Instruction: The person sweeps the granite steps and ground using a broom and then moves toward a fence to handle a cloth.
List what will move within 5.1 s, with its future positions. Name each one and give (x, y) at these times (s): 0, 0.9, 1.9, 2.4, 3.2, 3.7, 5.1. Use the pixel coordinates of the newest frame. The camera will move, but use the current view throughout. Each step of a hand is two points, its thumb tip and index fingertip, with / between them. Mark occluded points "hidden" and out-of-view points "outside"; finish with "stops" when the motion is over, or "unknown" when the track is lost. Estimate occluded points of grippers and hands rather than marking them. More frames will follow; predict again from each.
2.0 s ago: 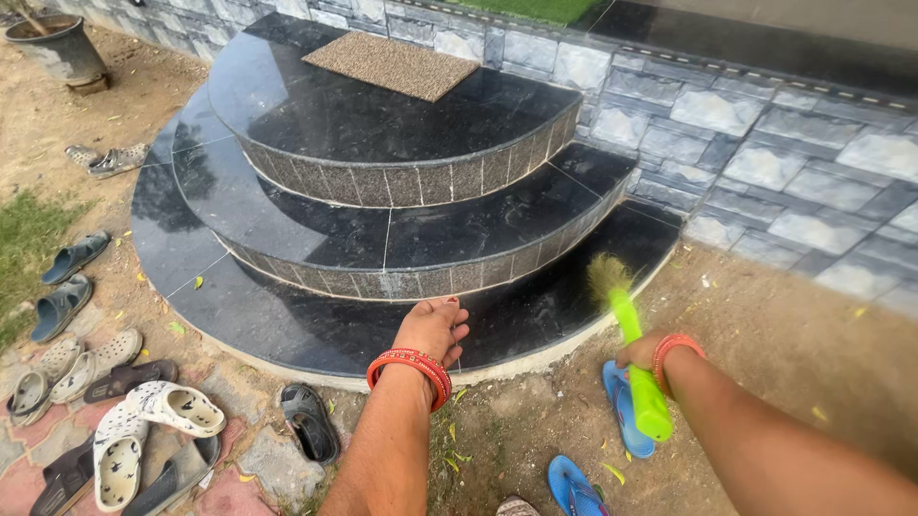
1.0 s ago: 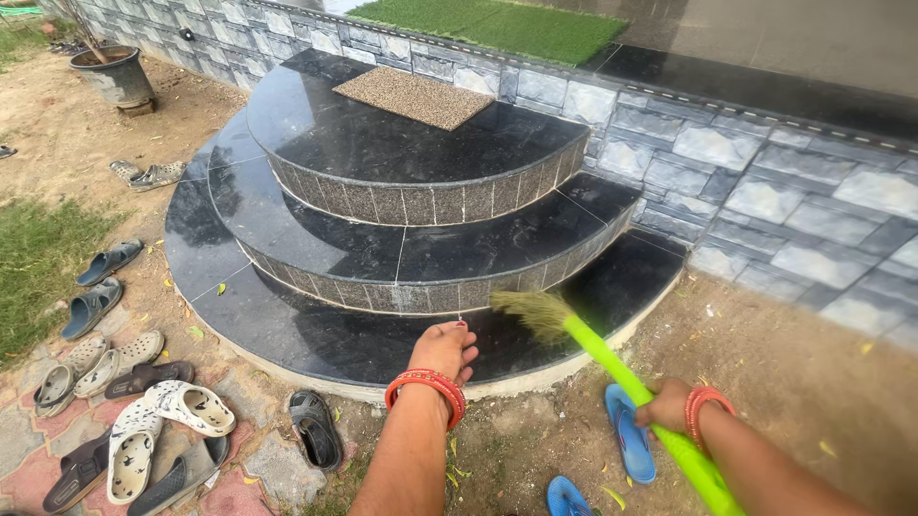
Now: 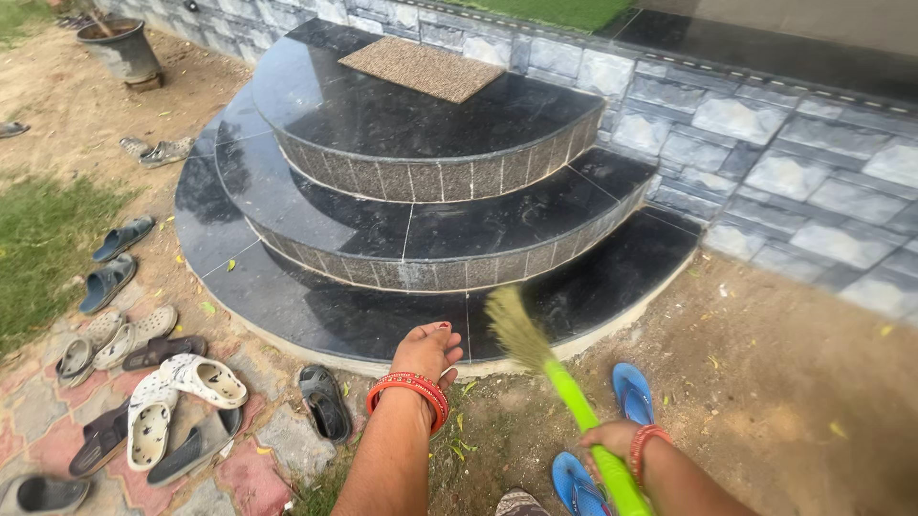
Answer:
grass broom with lime-green handle: (569, 394) (650, 226) (538, 239) (672, 197) (656, 181) (632, 194) (503, 253)
left hand: (445, 329)/(450, 329) (532, 204)/(539, 207) (500, 201)/(504, 203) (525, 195)/(529, 201) (552, 164)/(556, 170) (499, 194)/(505, 199) (461, 224)/(466, 229)
right hand: (584, 440)/(588, 446) (632, 269)/(642, 268) (612, 294)/(585, 265) (715, 232)/(718, 231) (683, 211)/(684, 216) (672, 204)/(676, 205) (556, 280)/(553, 273)

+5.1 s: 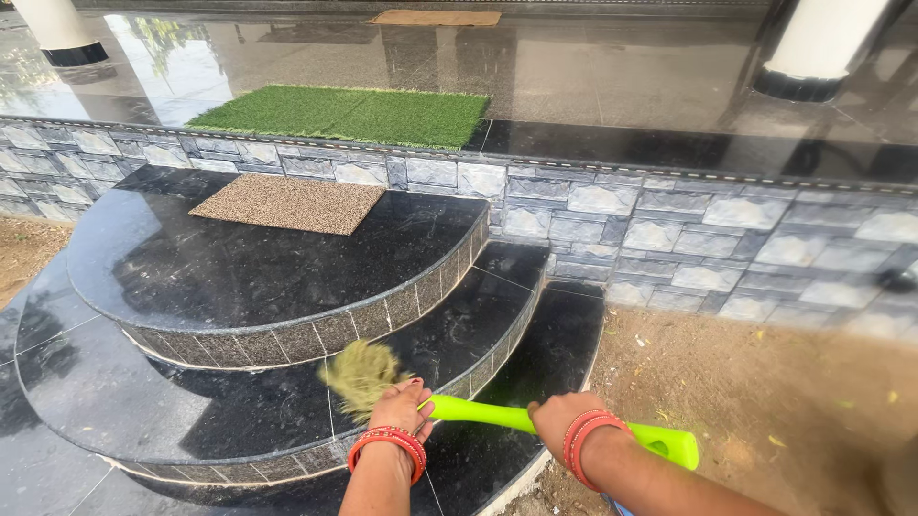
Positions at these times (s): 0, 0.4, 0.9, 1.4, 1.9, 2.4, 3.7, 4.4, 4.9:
grass broom with lime-green handle: (480, 413) (430, 407) (392, 435) (478, 361) (407, 474) (433, 441) outside outside outside
left hand: (416, 384)/(420, 385) (410, 396)/(419, 412) (428, 409)/(415, 421) (447, 399)/(433, 397) (342, 476)/(346, 470) outside outside outside outside
right hand: (553, 431)/(542, 419) (528, 438)/(506, 403) (535, 463)/(512, 417) (633, 431)/(610, 384) outside/(490, 464) outside/(518, 466) outside outside outside

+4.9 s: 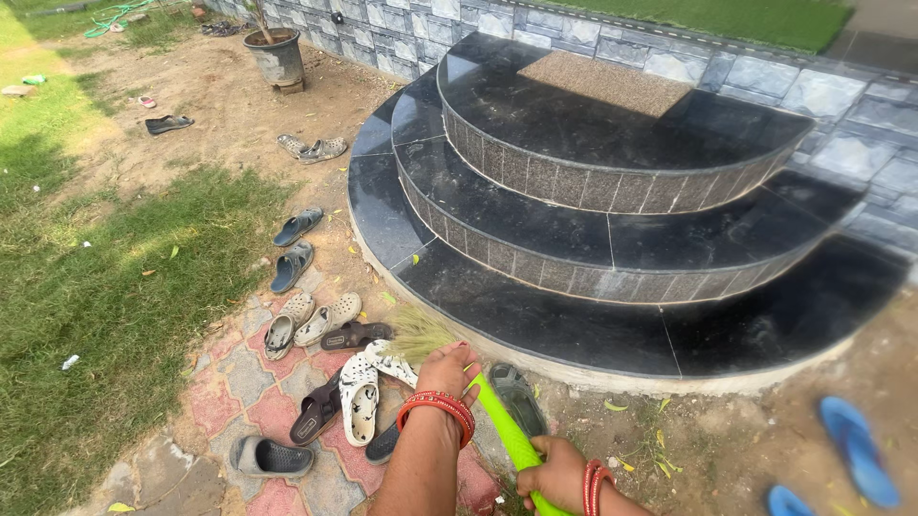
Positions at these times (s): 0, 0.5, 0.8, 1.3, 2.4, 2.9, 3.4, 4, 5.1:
grass broom with lime-green handle: (488, 401) (549, 315) (656, 329) (580, 331) (382, 288) (401, 313) (309, 210) (335, 163) (468, 232)
left hand: (465, 350)/(464, 349) (568, 339)/(556, 326) (597, 306)/(590, 310) (462, 307)/(465, 303) (298, 295)/(306, 294) (299, 251)/(307, 251) (308, 214)/(311, 216) (388, 200)/(394, 209) (421, 201)/(430, 208)
right hand: (522, 488)/(519, 456) (537, 376)/(544, 372) (644, 362)/(650, 364) (538, 357)/(543, 357) (395, 351)/(398, 351) (370, 350)/(373, 356) (325, 266)/(338, 245) (370, 212)/(393, 199) (449, 310)/(473, 304)

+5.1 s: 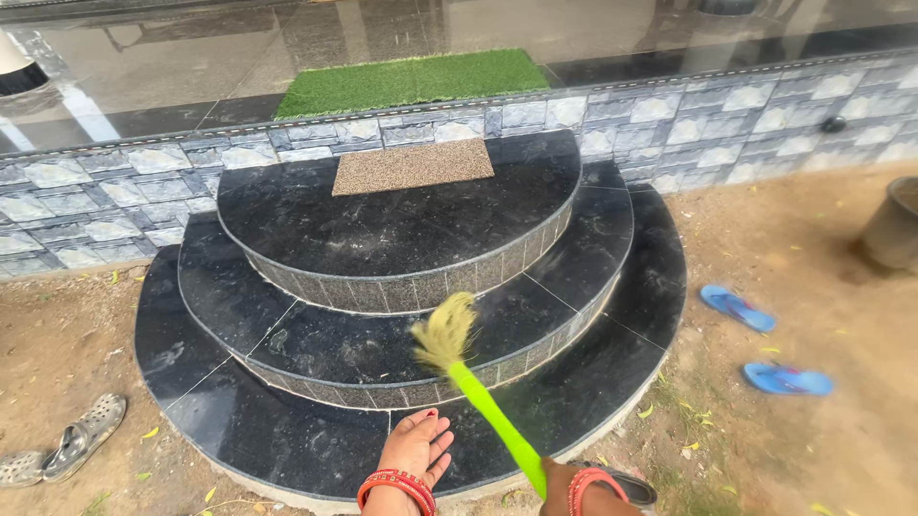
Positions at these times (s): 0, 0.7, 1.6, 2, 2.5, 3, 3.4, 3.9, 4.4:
grass broom with lime-green handle: (482, 400) (568, 393) (444, 416) (340, 424) (340, 421) (305, 416) (368, 478) (515, 424) (671, 474)
left hand: (430, 416)/(437, 413) (407, 428)/(415, 423) (302, 466)/(314, 459) (283, 469)/(295, 463) (228, 489)/(241, 481) (248, 496)/(264, 488) (311, 491)/(322, 485) (441, 488)/(451, 483) outside
right hand: (567, 501)/(564, 469) (626, 515)/(628, 486) (500, 512)/(499, 481) (464, 502)/(454, 445) outside/(403, 475) (416, 515)/(419, 455) outside outside outside

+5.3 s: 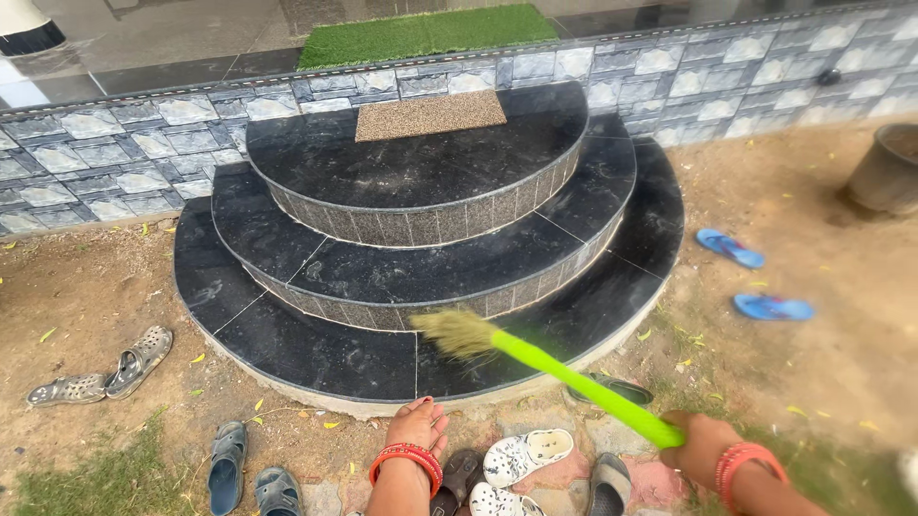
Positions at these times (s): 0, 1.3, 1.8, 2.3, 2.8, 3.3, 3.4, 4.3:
grass broom with lime-green handle: (545, 363) (634, 399) (563, 377) (348, 428) (575, 383) (554, 387) (598, 387) (719, 376)
left hand: (428, 401)/(432, 398) (394, 403)/(401, 396) (385, 412)/(391, 406) (316, 469)/(324, 462) (342, 439)/(350, 433) (456, 382)/(461, 381) (472, 372)/(477, 372) (541, 331)/(545, 333)
right hand: (668, 459)/(663, 423) (676, 476)/(696, 477) (616, 458)/(628, 452) (480, 475)/(469, 428) (591, 435)/(602, 444) (590, 463)/(593, 475) (619, 457)/(623, 471) (671, 424)/(680, 434)

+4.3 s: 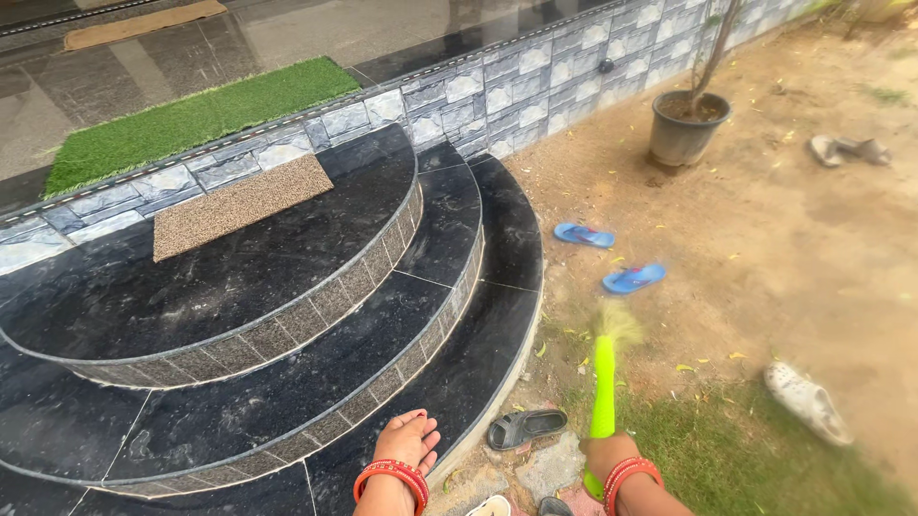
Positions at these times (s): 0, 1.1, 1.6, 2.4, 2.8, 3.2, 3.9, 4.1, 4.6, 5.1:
grass broom with lime-green handle: (604, 376) (424, 506) outside outside outside outside outside outside outside outside
left hand: (421, 416)/(428, 414) outside outside outside outside outside outside outside outside outside
right hand: (582, 444)/(593, 449) outside outside outside outside outside outside outside outside outside

